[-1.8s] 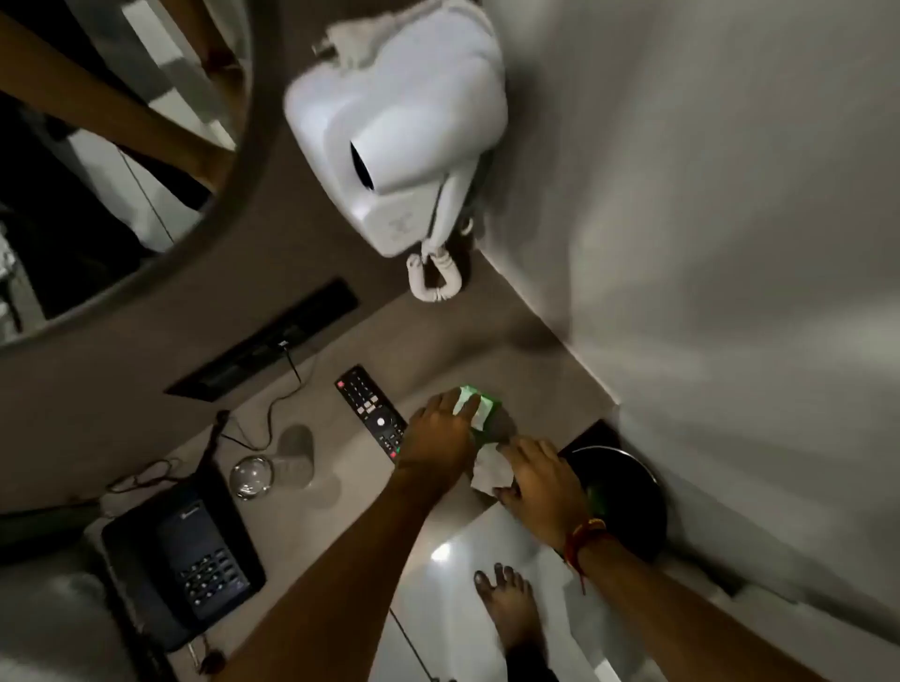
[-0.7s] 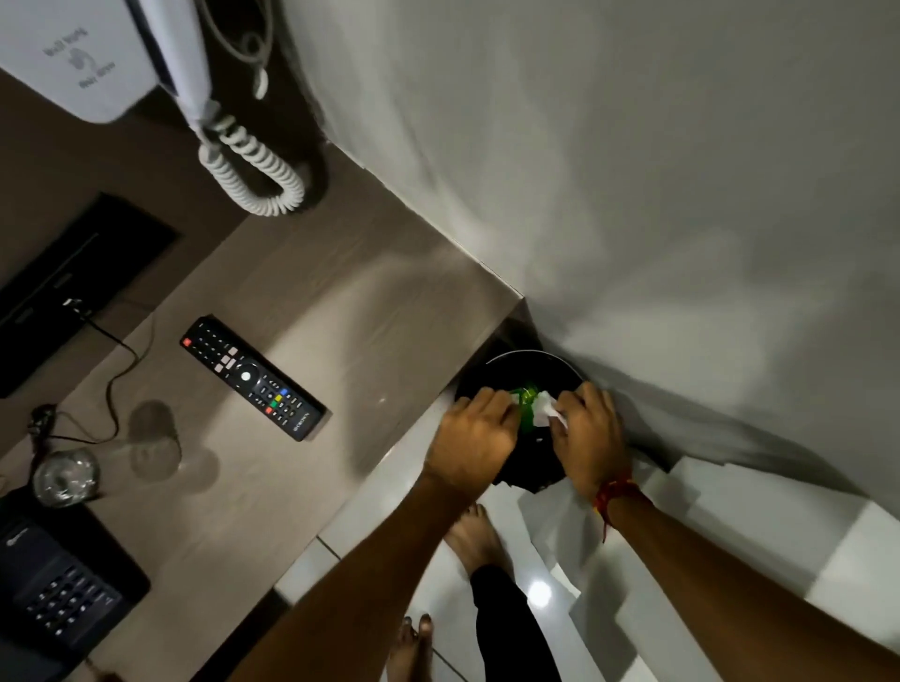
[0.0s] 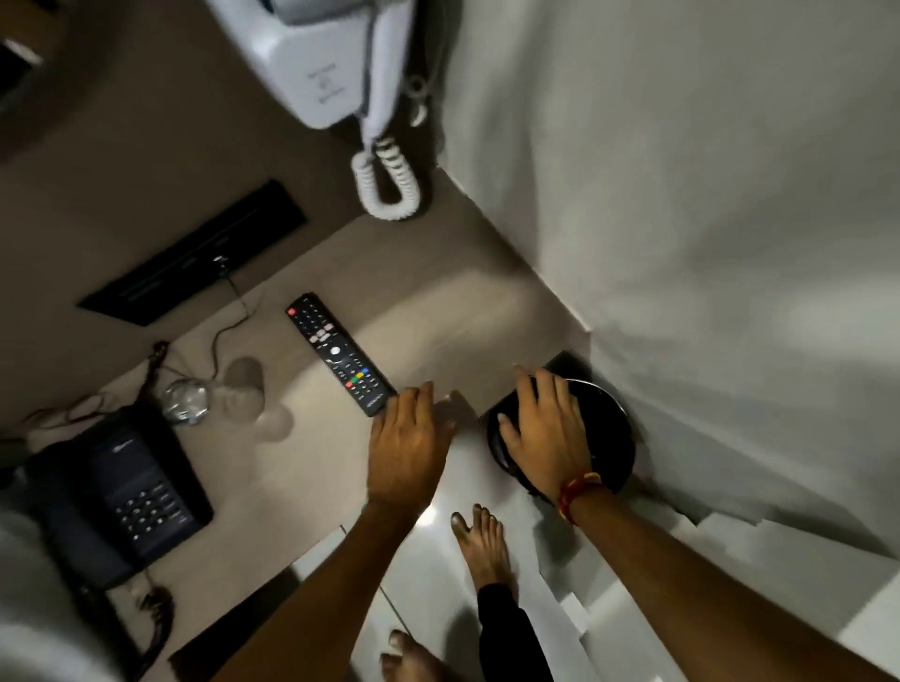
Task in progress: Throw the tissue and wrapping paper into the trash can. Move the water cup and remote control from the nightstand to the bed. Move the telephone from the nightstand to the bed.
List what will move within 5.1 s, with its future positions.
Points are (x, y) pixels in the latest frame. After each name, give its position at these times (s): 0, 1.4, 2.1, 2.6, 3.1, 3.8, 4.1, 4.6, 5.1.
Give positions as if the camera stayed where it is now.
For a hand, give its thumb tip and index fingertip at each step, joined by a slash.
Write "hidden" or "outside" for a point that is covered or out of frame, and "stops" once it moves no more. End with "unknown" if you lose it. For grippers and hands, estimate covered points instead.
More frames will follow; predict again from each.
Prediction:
clear drinking glass: (212, 402) outside outside outside stops
black remote control: (339, 354) outside outside outside stops
black corded telephone: (120, 492) (120, 492) (120, 492) (120, 492) (134, 480) outside outside outside outside
left hand: (451, 428)/(426, 389) outside outside outside (77, 518)/(115, 524) outside outside outside (465, 586)/(426, 479)
right hand: (501, 418)/(519, 372) outside outside (10, 598)/(46, 524) (110, 503)/(132, 470) outside outside outside (539, 556)/(578, 474)

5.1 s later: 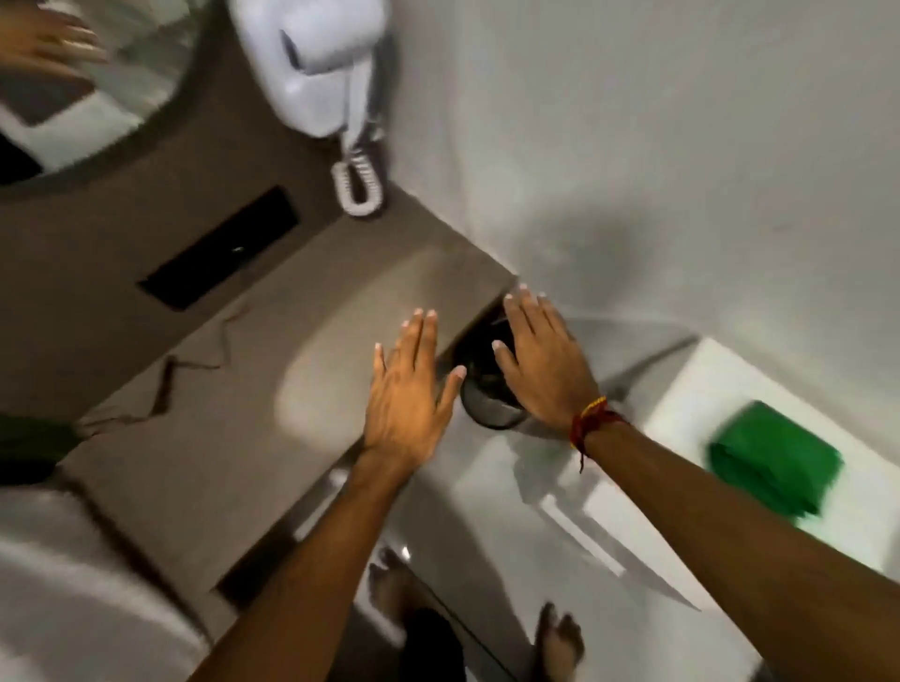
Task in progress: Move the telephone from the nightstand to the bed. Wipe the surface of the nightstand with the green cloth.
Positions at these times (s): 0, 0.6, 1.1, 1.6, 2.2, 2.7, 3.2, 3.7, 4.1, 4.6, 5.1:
folded green cloth: (775, 458) (853, 483) (708, 394) (279, 421) (185, 508) (184, 421) (243, 356) (313, 341) (356, 354) (385, 285) (353, 392)
left hand: (460, 363)/(427, 312) (804, 459)/(765, 409) (659, 376)/(651, 346) (274, 431)/(258, 412) (176, 517)/(159, 500) (214, 504)/(183, 501) (240, 472)/(201, 475) (300, 419)/(274, 406) (322, 408)/(296, 397) (334, 405)/(305, 394) (325, 455)/(284, 425)
right hand: (501, 345)/(516, 304) (826, 484)/(846, 453) (703, 383)/(698, 370) (305, 397)/(311, 380) (206, 506)/(181, 468) (197, 444)/(176, 413) (255, 386)/(237, 358) (324, 371)/(300, 350) (372, 395)/(343, 377) (385, 311)/(371, 285) (356, 435)/(330, 403)

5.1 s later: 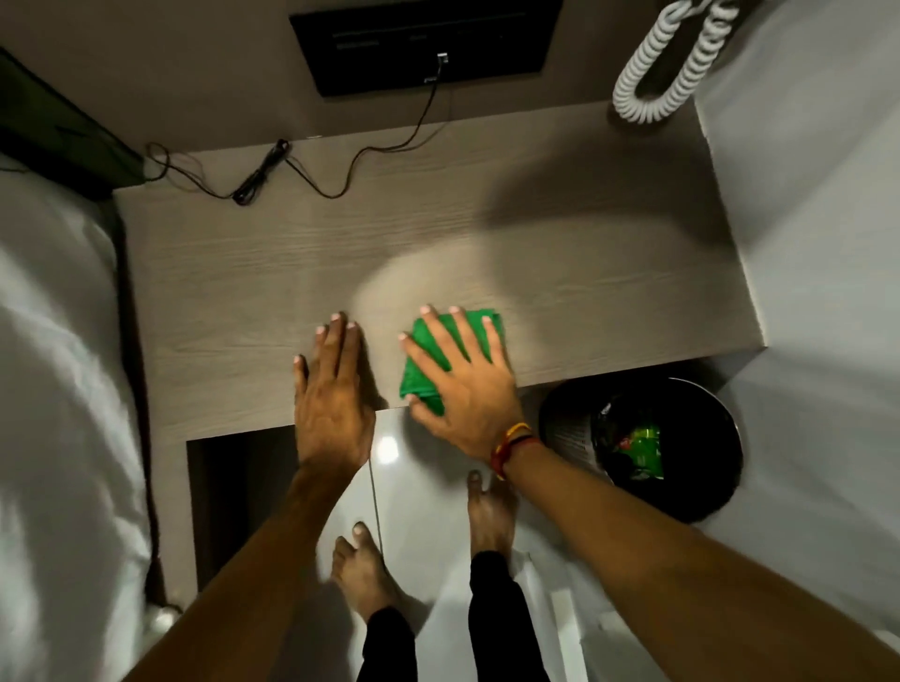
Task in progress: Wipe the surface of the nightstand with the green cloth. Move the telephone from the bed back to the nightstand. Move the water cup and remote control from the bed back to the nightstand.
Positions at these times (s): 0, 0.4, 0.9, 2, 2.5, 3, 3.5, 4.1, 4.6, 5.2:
clear drinking glass: outside outside outside outside outside outside outside outside (212, 179) (390, 184)
black remote control: outside outside outside outside outside outside outside outside (371, 202) (490, 207)
black corded telephone: outside outside outside (210, 302) (234, 255) (225, 256) stops
folded green cloth: (450, 359) (366, 386) (364, 373) stops
left hand: (365, 391)/(342, 325) (246, 435)/(213, 353) outside (109, 284)/(141, 320) (169, 260)/(180, 277) outside outside outside (251, 172)/(159, 138) (426, 198)/(368, 160)
right hand: (414, 398)/(410, 336) (326, 395)/(332, 332) outside (236, 283)/(233, 270) (251, 264)/(278, 232) (46, 219)/(43, 153) outside outside (333, 203)/(375, 184) (469, 204)/(503, 193)

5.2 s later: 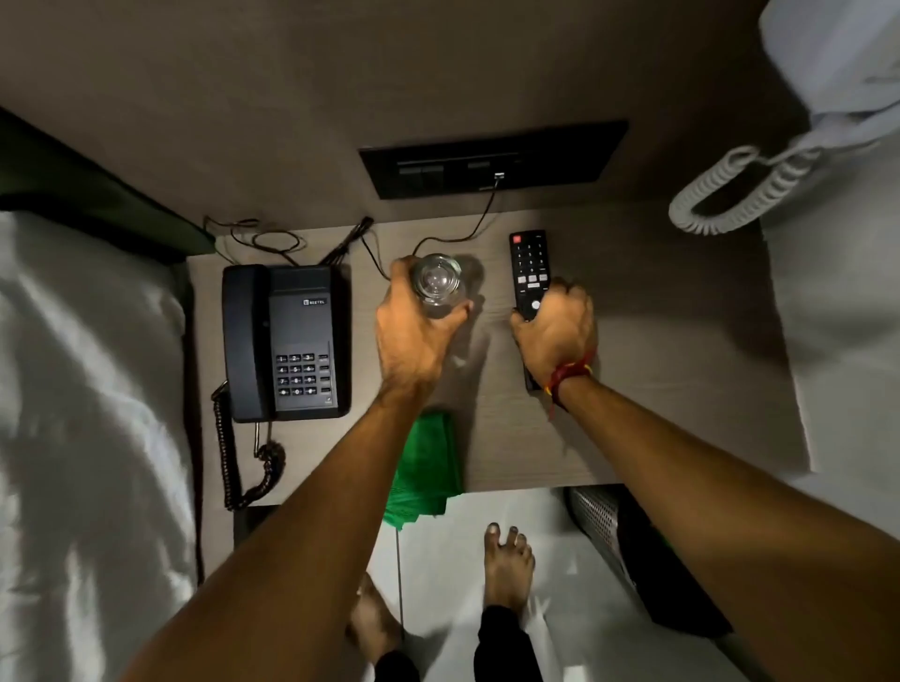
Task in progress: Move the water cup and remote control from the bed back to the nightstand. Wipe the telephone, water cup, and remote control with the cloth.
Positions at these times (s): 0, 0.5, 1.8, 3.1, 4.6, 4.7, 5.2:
clear drinking glass: (440, 288) (443, 291) (443, 291) hidden (408, 308) (385, 298) (405, 276)
folded green cloth: (422, 467) (422, 467) (247, 388) (428, 333) (455, 294) (485, 333) (491, 324)
left hand: (474, 308)/(422, 266) (345, 405)/(304, 369) (277, 486)/(236, 446) (376, 403)/(314, 349) (429, 320)/(431, 302) (407, 305)/(399, 296) (442, 306)/(411, 277)
right hand: (515, 306)/(549, 294) (427, 369)/(469, 337) (254, 434)/(205, 408) (431, 329)/(423, 300) (463, 348)/(441, 290) (485, 357)/(474, 303) (507, 330)/(504, 302)

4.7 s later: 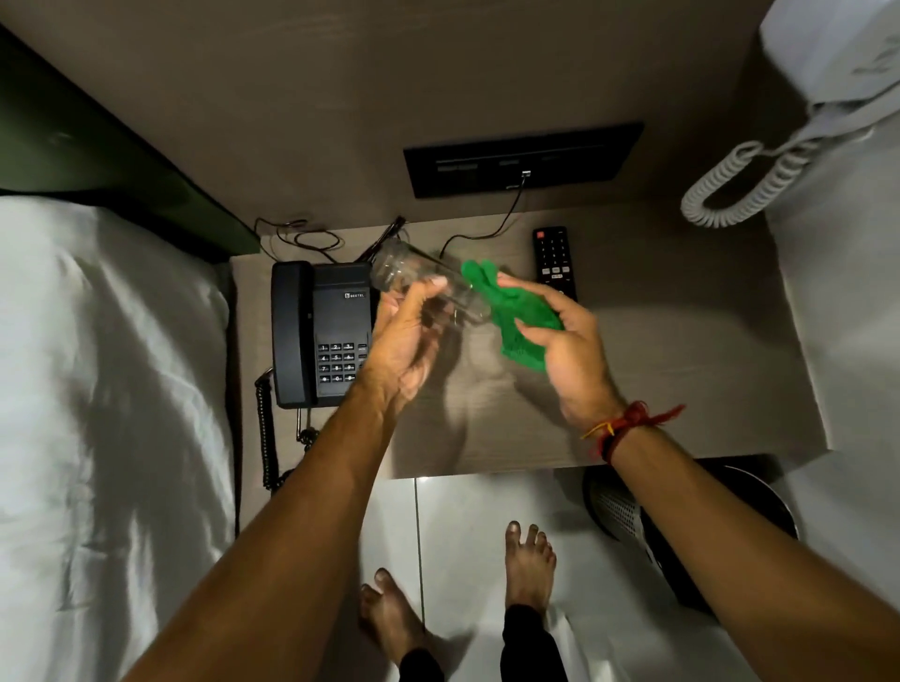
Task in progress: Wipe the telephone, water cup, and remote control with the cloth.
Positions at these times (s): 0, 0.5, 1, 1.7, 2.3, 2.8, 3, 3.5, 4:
clear drinking glass: (426, 281) (442, 263) (446, 300) stops
black remote control: (555, 274) (555, 274) (555, 274) (585, 293) (577, 280) (605, 314) (584, 314) (576, 335) (616, 383)
folded green cloth: (515, 315) (520, 309) (656, 306) (631, 304) (598, 320) (634, 240) (602, 330) (720, 377) (802, 527)
left hand: (446, 286)/(439, 278) (478, 287)/(447, 264) (458, 311)/(439, 290) (562, 301)/(584, 302) (563, 294)/(577, 297) (590, 307)/(621, 322) (587, 320)/(599, 319) (577, 327)/(555, 331) (724, 437)/(724, 482)
right hand: (517, 334)/(507, 285) (536, 311)/(532, 287) (659, 308)/(665, 279) (634, 301)/(628, 273) (627, 372)/(591, 321) (643, 288)/(633, 232) (627, 376)/(593, 328) (728, 376)/(732, 354) (819, 534)/(828, 497)

